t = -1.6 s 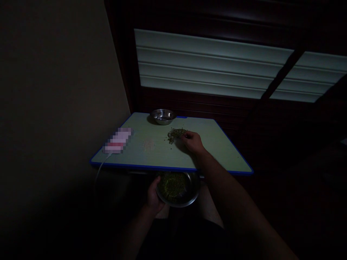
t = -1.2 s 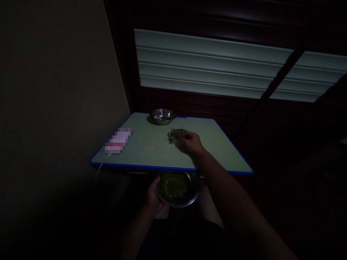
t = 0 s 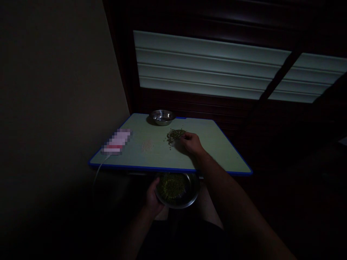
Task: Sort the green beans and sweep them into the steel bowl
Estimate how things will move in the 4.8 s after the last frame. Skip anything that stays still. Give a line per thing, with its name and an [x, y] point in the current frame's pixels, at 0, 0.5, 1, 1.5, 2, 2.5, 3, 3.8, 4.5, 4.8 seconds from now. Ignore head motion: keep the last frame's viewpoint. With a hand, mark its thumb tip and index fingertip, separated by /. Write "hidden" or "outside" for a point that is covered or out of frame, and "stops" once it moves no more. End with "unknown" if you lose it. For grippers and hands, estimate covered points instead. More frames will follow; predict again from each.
clear plastic scraper: [177, 141] [177, 140] [177, 140] [178, 140] [177, 141] [175, 144] [172, 145] [171, 161] [173, 142] [177, 136]
right hand: [182, 140]/[182, 142] [182, 140]/[182, 141] [181, 139]/[180, 141] [182, 139]/[181, 141] [182, 141]/[181, 142] [180, 141]/[180, 143] [177, 145]/[178, 146] [178, 162]/[178, 162] [178, 141]/[180, 142] [181, 138]/[181, 138]

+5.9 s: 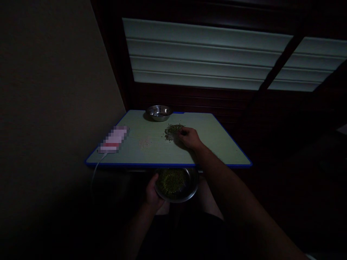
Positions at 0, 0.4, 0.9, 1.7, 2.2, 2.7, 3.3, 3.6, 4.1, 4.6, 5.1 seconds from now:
clear plastic scraper: [175, 133] [176, 132] [176, 133] [179, 135] [177, 136] [177, 136] [176, 138] [175, 139] [172, 142] [178, 134] [176, 137]
right hand: [178, 135]/[177, 136] [182, 134]/[180, 135] [182, 134]/[180, 135] [185, 136]/[184, 138] [183, 136]/[183, 137] [183, 136]/[183, 138] [181, 137]/[182, 139] [180, 138]/[181, 140] [178, 142]/[179, 142] [182, 135]/[181, 137] [182, 136]/[183, 138]

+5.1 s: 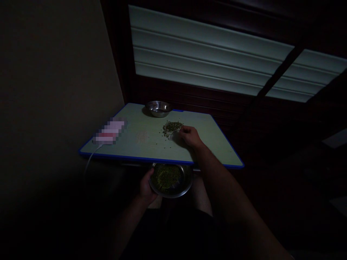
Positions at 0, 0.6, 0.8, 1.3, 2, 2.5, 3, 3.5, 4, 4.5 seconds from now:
clear plastic scraper: [174, 134] [173, 135] [173, 135] [168, 137] [162, 146] [168, 144] [161, 154] [175, 130] [174, 133] [172, 135]
right hand: [180, 134]/[180, 136] [179, 134]/[180, 136] [178, 135]/[179, 136] [173, 136]/[174, 138] [167, 143]/[167, 143] [174, 146]/[175, 145] [170, 156]/[169, 156] [178, 130]/[179, 131] [177, 133]/[176, 134] [176, 135]/[176, 135]

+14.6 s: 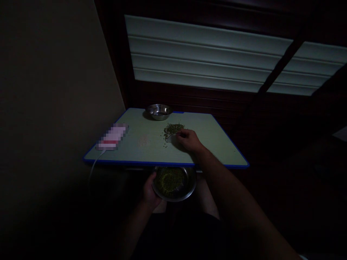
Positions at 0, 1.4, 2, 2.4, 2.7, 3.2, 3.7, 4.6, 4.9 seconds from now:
clear plastic scraper: [172, 138] [165, 151] [166, 156] [167, 157] [173, 131] [167, 131] [168, 136] [169, 139] [171, 140]
right hand: [177, 137]/[177, 139] [171, 153]/[172, 152] [172, 158]/[174, 157] [174, 159]/[175, 158] [176, 133]/[176, 134] [171, 132]/[169, 132] [172, 136]/[170, 137] [175, 139]/[173, 139] [175, 141]/[174, 142]

